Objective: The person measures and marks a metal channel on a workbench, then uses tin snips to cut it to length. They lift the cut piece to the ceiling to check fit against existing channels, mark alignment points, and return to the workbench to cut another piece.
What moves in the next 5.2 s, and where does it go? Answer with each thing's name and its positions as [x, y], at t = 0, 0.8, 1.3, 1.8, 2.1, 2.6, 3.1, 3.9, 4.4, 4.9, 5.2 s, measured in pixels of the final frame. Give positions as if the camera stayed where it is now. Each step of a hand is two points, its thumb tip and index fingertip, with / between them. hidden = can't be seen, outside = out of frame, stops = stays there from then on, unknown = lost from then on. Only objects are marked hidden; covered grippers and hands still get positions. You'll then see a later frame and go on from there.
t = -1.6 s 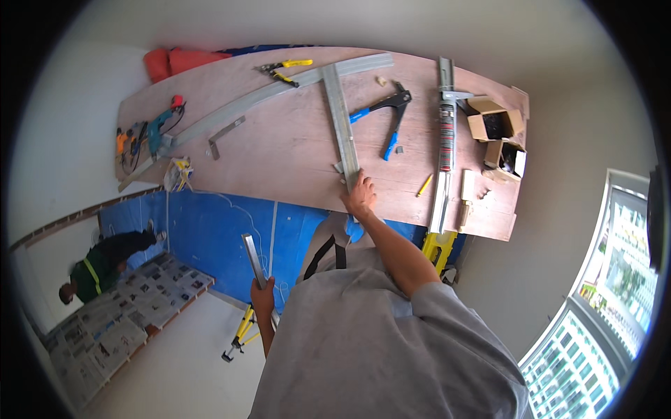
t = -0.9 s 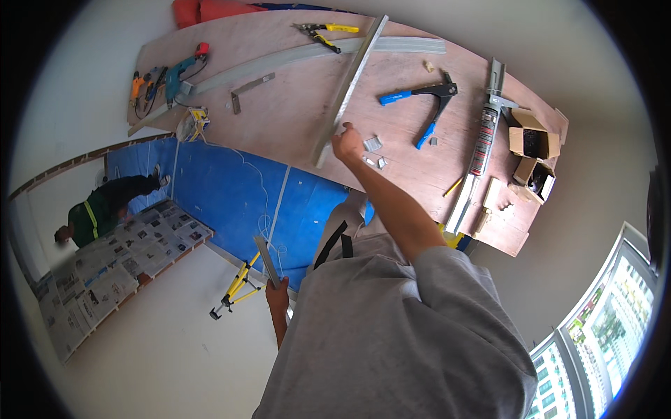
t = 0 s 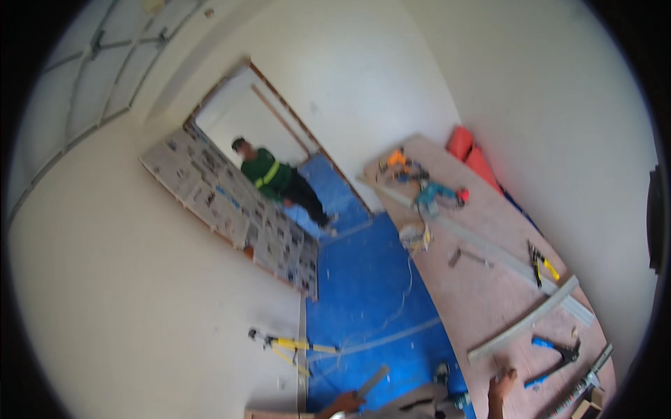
short grey metal channel: [359, 395] [363, 399] [358, 407] [362, 401] [364, 403] [373, 407] [378, 405] stops
small metal offcuts: [503, 370] [497, 382] [497, 383] [499, 381] [500, 381] [492, 392] stops
left hand: [368, 399]/[358, 391] [371, 405]/[361, 401] [364, 410]/[357, 413] [371, 407]/[359, 406] [374, 407]/[364, 406] [383, 408]/[373, 408] [387, 409]/[376, 408] [389, 410]/[378, 409] stops
right hand: [492, 381]/[505, 365] [492, 387]/[507, 375] [492, 390]/[503, 379] [501, 386]/[501, 383] [502, 384]/[503, 380] [494, 393]/[497, 392] stops

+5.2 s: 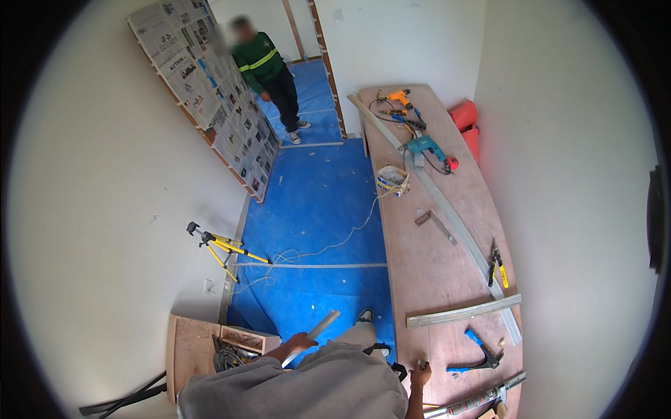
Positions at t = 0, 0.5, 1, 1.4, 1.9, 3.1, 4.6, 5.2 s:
short grey metal channel: [309, 338] [318, 323] [389, 310] [410, 306] [405, 303] [392, 294] [318, 278] [291, 294]
small metal offcuts: [420, 365] [425, 362] [428, 327] [432, 323] [427, 316] [419, 308] [346, 276] [329, 302]
left hand: [319, 344]/[306, 339] [327, 328]/[323, 318] [399, 318]/[397, 311] [417, 315]/[414, 310] [413, 312]/[410, 309] [405, 300]/[399, 299] [325, 281]/[324, 267] [300, 293]/[297, 286]
right hand: [417, 365]/[420, 362] [421, 359]/[421, 359] [422, 328]/[423, 323] [430, 323]/[430, 319] [426, 316]/[426, 312] [415, 308]/[417, 303] [342, 275]/[343, 272] [321, 306]/[325, 304]

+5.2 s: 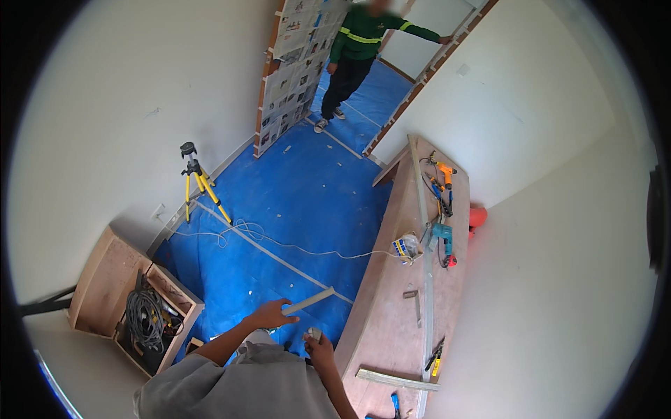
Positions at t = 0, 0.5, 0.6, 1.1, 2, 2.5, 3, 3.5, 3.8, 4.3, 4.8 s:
short grey metal channel: [283, 312] [238, 365] [230, 385] outside outside outside [186, 395] [200, 335] [242, 285] [234, 310] [201, 320]
small metal offcuts: [313, 334] [289, 361] [289, 374] [267, 407] [205, 406] [195, 403] [223, 394] [319, 407] outside outside outside
left hand: [299, 321]/[290, 304] [251, 371]/[235, 359] [242, 387]/[224, 376] outside outside/[197, 418] [200, 418]/outside [194, 395]/[192, 397] [205, 343]/[198, 339] [248, 294]/[243, 283] [237, 321]/[235, 308] [207, 331]/[205, 317]
right hand: [305, 336]/[307, 333] [288, 367]/[280, 359] [293, 378]/[285, 372] [266, 414]/[264, 413] [202, 416]/[201, 413] [192, 409]/[192, 411] [219, 400]/[216, 400] [318, 409]/[310, 402] outside outside outside

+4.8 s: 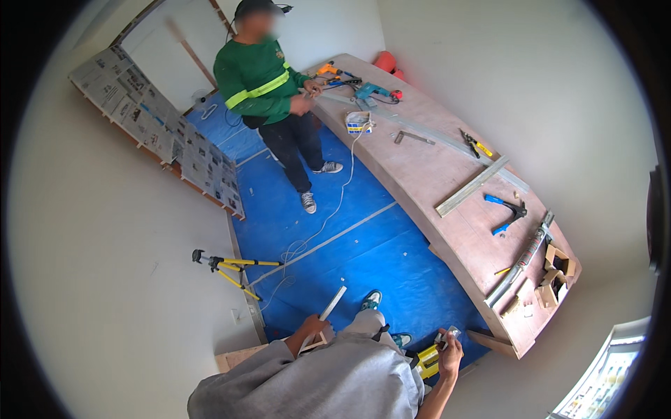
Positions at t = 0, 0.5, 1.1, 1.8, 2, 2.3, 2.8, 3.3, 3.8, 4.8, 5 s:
short grey metal channel: [320, 321] [318, 341] [324, 316] [378, 295] [357, 287] [330, 292] [371, 262] [402, 269] [390, 287] [393, 283] [401, 292]
small metal offcuts: [450, 334] [449, 345] [452, 361] [448, 395] [460, 379] [486, 338] [528, 272] [564, 289] [546, 294] [533, 302] [526, 296]
left hand: [330, 321]/[321, 317] [327, 344]/[321, 343] [334, 321]/[326, 318] [386, 303]/[381, 297] [366, 294]/[359, 288] [340, 298]/[333, 296] [383, 263]/[376, 264] [416, 272]/[403, 267] [401, 287]/[393, 291] [405, 286]/[397, 287] [411, 293]/[403, 293]
right hand: [451, 331]/[442, 331] [460, 340]/[449, 337] [464, 356]/[453, 348] [452, 397]/[450, 387] [466, 380]/[461, 372] [495, 340]/[487, 325] [538, 279]/[526, 261] [569, 293]/[563, 286] [547, 294]/[544, 289] [526, 302]/[526, 302] [520, 302]/[529, 298]

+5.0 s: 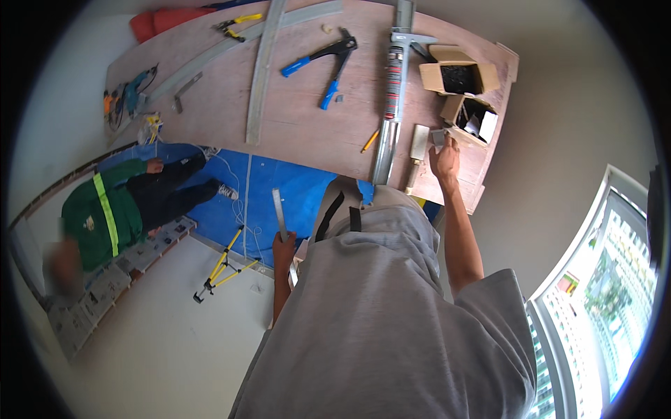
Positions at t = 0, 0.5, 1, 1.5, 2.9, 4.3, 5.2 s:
short grey metal channel: [285, 239] [290, 215] [258, 195] [229, 176] [208, 214] [193, 132] [146, 96]
yellow and black tin snips: [236, 26] [236, 26] [236, 26] [236, 26] [236, 26] [235, 27] [200, 133]
left hand: [293, 232]/[290, 235] [302, 206]/[293, 205] [258, 186]/[275, 186] [234, 171]/[238, 176] [217, 201]/[215, 195] [202, 119]/[203, 113] [161, 100]/[148, 104]
right hand: [434, 147]/[447, 133] [385, 183]/[384, 170] [366, 164]/[372, 154] [295, 184]/[307, 175] [282, 151]/[285, 144] [264, 37]/[267, 9] [225, 183]/[240, 146]

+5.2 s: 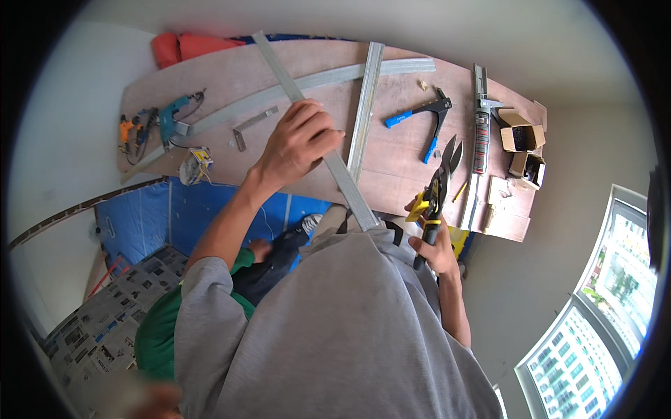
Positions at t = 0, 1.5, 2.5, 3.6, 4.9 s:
short grey metal channel: [315, 128] [451, 197] [407, 143] [439, 168] [438, 175]
yellow and black tin snips: [435, 196] [539, 255] [521, 251] [545, 248] [543, 241]
left hand: [339, 140]/[327, 141] [380, 210]/[412, 202] [486, 166]/[482, 115] [502, 193]/[487, 150] [508, 193]/[487, 152]
right hand: [411, 242]/[414, 205] [482, 207]/[473, 157] [443, 244]/[471, 208] [465, 257]/[477, 210] [467, 258]/[483, 204]

